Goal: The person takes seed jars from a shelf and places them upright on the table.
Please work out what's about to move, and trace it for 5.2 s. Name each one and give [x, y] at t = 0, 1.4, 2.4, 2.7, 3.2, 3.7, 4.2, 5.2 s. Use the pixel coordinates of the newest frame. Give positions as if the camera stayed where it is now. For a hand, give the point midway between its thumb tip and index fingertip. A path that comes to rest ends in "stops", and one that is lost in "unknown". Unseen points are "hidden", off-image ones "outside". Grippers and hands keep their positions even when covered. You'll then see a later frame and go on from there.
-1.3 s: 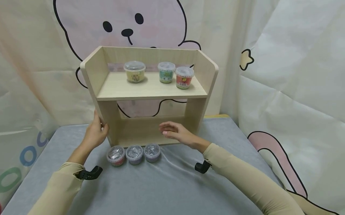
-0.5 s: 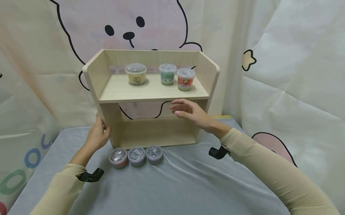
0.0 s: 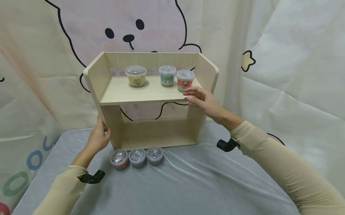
seed jar with red label: [185, 81] [185, 81] [186, 86] [187, 91] [184, 103] [180, 118] [179, 130] [175, 149]
right hand: [189, 94] [187, 76] [189, 81] [190, 87] [188, 100] [183, 117] [182, 129] [178, 148]

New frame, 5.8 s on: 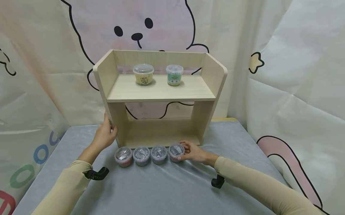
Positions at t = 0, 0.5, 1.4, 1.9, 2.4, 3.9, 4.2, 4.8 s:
right hand: [180, 151] [179, 153] [186, 137] [181, 124] [174, 102] [153, 69] [151, 66] [147, 68]

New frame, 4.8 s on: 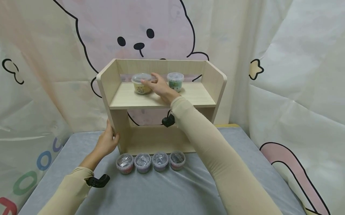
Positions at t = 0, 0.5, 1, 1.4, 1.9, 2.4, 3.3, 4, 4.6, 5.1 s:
wide seed jar with yellow label: [142, 84] [143, 84] [142, 85] [142, 85] [145, 89] [151, 92] [164, 109] [178, 122] [184, 130] [190, 137]
right hand: [149, 75] [147, 78] [146, 79] [147, 78] [149, 81] [155, 85] [169, 103] [184, 118] [189, 126] [195, 133]

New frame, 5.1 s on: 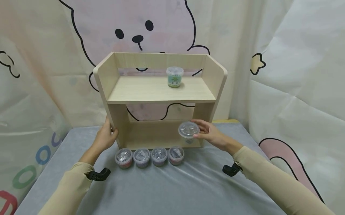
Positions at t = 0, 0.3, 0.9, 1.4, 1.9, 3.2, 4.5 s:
wide seed jar with yellow label: [189, 133] [192, 137] [195, 150] [193, 154] stops
right hand: [194, 129] [198, 134] [201, 148] [200, 151] [202, 154] [199, 132] [194, 85]

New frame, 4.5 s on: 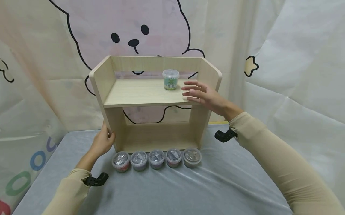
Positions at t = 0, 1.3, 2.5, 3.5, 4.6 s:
seed jar with green label: [171, 79] [171, 79] [171, 81] [175, 85] [185, 98]
right hand: [189, 87] [177, 72] [175, 74] [179, 78] [189, 91]

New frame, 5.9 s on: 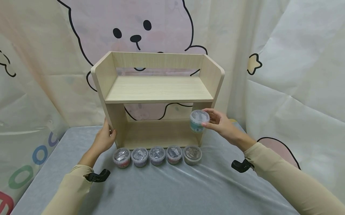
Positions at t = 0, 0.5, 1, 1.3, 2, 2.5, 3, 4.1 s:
seed jar with green label: [199, 121] [204, 128] [208, 134] [210, 138] [211, 148] [210, 153] stops
right hand: [205, 118] [210, 125] [214, 132] [216, 136] [218, 147] [216, 151] [217, 152] [218, 148]

